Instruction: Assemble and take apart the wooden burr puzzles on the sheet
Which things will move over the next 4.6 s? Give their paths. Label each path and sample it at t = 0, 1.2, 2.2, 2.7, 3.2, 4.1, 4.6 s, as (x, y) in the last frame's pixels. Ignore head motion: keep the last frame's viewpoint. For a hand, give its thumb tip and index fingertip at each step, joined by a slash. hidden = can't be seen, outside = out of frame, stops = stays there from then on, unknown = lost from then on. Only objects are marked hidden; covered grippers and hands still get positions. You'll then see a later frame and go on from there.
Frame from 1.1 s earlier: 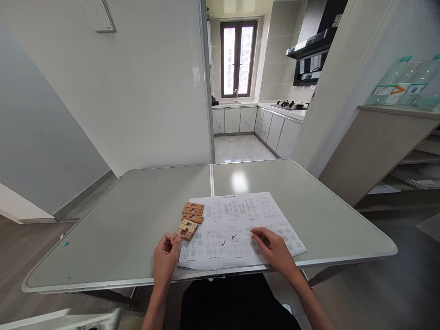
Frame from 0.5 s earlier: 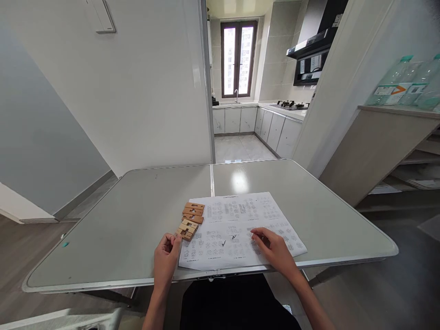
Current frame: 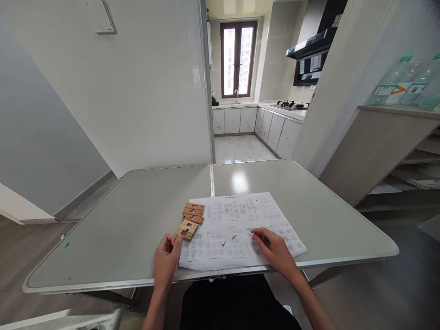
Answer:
left hand: (181, 235)/(173, 248) (182, 236)/(174, 248) (183, 236)/(175, 248) (182, 236)/(174, 248) (182, 236)/(174, 248) (184, 234)/(177, 246) (203, 217)/(195, 204)

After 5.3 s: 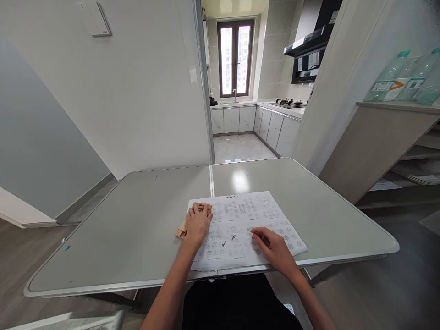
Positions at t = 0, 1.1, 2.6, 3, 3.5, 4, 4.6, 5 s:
brown slotted wooden puzzle piece: hidden (237, 242) (233, 246) (233, 239) (226, 231) (230, 227) stops
brown slotted wooden puzzle piece: (203, 206) (246, 225) (239, 230) (240, 227) (252, 221) (240, 234) stops
brown notched wooden puzzle piece: (204, 212) (244, 236) (242, 239) (242, 239) (242, 239) hidden hidden hidden
left hand: (210, 214)/(207, 205) (245, 252)/(239, 222) (245, 253)/(234, 221) (239, 243)/(237, 229) (229, 231)/(228, 234) (229, 233)/(233, 223) (231, 235)/(232, 221) (232, 236)/(234, 222)
right hand: (254, 235)/(250, 234) (255, 232)/(251, 229) (242, 247)/(241, 249) (243, 242)/(245, 247) (252, 231)/(254, 234) (245, 241)/(242, 236) (245, 242)/(243, 239) (245, 243)/(243, 243)

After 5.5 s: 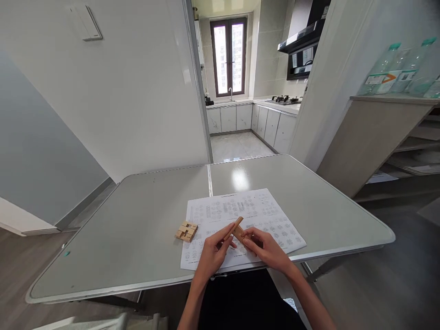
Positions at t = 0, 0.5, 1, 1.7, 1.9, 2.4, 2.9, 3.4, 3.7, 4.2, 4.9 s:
brown slotted wooden puzzle piece: (233, 228) (233, 227) (232, 227) (240, 236) (238, 233) (236, 230) (235, 231) (232, 227) (232, 228) (232, 229) (230, 231)
brown slotted wooden puzzle piece: (240, 234) (240, 234) (238, 237) (237, 232) (237, 232) (235, 230) (234, 230) (230, 228) (231, 230) stops
brown notched wooden puzzle piece: hidden hidden hidden hidden hidden hidden (247, 238) (241, 231) (245, 222) (244, 221) (243, 228)
left hand: (233, 237)/(236, 222) (233, 237)/(235, 221) (229, 233)/(233, 222) (240, 244)/(244, 229) (235, 239)/(240, 228) (230, 237)/(236, 228) (228, 236)/(231, 232) (225, 231)/(226, 229) (226, 229)/(226, 231) stops
right hand: (244, 239)/(242, 241) (244, 238)/(242, 232) (242, 244)/(243, 245) (243, 239)/(245, 244) (242, 242)/(241, 241) (243, 240)/(242, 239) (242, 236)/(245, 236) (245, 232)/(249, 234) (254, 226)/(250, 220) (254, 230)/(247, 221) (255, 228)/(246, 222)

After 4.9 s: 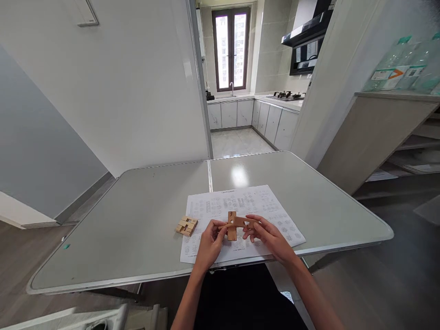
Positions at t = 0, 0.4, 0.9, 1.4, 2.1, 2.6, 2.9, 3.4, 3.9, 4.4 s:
brown slotted wooden puzzle piece: (229, 225) (227, 227) (231, 230) (232, 234) (232, 238) (232, 238) (232, 238) (232, 237) stops
brown slotted wooden puzzle piece: (232, 226) (233, 227) (236, 229) (237, 230) (237, 236) stops
brown notched wooden puzzle piece: (243, 223) (241, 225) (242, 230) (239, 232) (238, 238) (238, 238) (238, 240) (239, 240) (247, 237) (243, 238)
left hand: (227, 226)/(226, 227) (227, 228)/(227, 229) (231, 231)/(231, 231) (243, 250)/(233, 214) (243, 252)/(234, 219) (243, 252)/(234, 218) (243, 250)/(234, 218) (243, 252)/(234, 220) (237, 247)/(235, 221) (238, 246)/(233, 222)
right hand: (255, 223)/(246, 217) (253, 221)/(245, 222) (251, 225)/(243, 227) (250, 226)/(244, 228) (249, 233)/(244, 236) (249, 234)/(244, 236) (249, 235)/(245, 238) (249, 233)/(243, 236) (253, 227)/(245, 229) (249, 227)/(243, 230)

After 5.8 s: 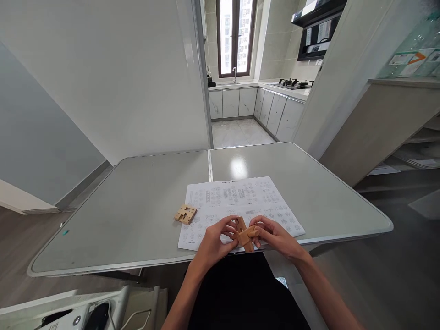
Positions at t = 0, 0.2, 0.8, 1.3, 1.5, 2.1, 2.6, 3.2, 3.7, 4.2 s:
brown slotted wooden puzzle piece: (242, 235) (248, 235) (267, 247) (269, 248) (269, 248) (271, 254) (270, 261) (266, 255) (262, 204) (270, 182)
brown slotted wooden puzzle piece: (245, 235) (252, 234) (269, 247) (271, 248) (270, 248) (269, 251) (265, 256) (262, 257) (262, 205) (270, 182)
brown notched wooden puzzle piece: (247, 235) (260, 233) (281, 250) (283, 251) (283, 251) (269, 257) (261, 265) (258, 260) (259, 204) (269, 182)
left hand: (241, 240)/(240, 217) (244, 243)/(248, 215) (279, 275)/(262, 216) (277, 273)/(265, 217) (277, 274)/(265, 217) (278, 284)/(265, 219) (283, 305)/(263, 223) (271, 277)/(258, 227) (230, 231)/(226, 212) (220, 227)/(222, 222)
right hand: (255, 225)/(250, 228) (261, 227)/(258, 227) (274, 235)/(270, 236) (275, 237)/(272, 240) (275, 236)/(272, 240) (271, 246)/(265, 245) (269, 246)/(266, 252) (265, 247)/(262, 247) (273, 201)/(270, 206) (277, 179)/(278, 183)

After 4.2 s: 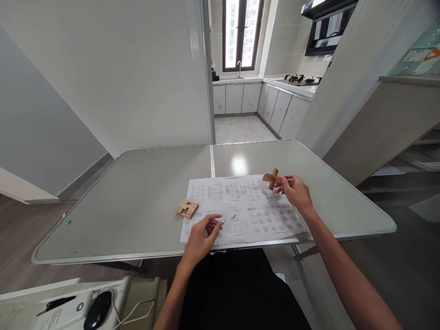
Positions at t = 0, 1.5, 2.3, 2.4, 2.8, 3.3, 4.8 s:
set of pale wooden puzzle sticks: (187, 209) (187, 209) (190, 206) (195, 207) (238, 220) (238, 222) (228, 228)
left hand: (221, 223)/(223, 217) (207, 216)/(205, 210) (198, 207)/(185, 196) (204, 209)/(192, 196) (243, 231)/(238, 205) (244, 236)/(239, 206) (229, 235)/(222, 218)
right hand: (280, 177)/(281, 180) (262, 207)/(260, 206) (261, 206)/(259, 209) (261, 206)/(259, 209) (261, 206)/(259, 209) (261, 207)/(259, 209) (218, 237)/(231, 220)

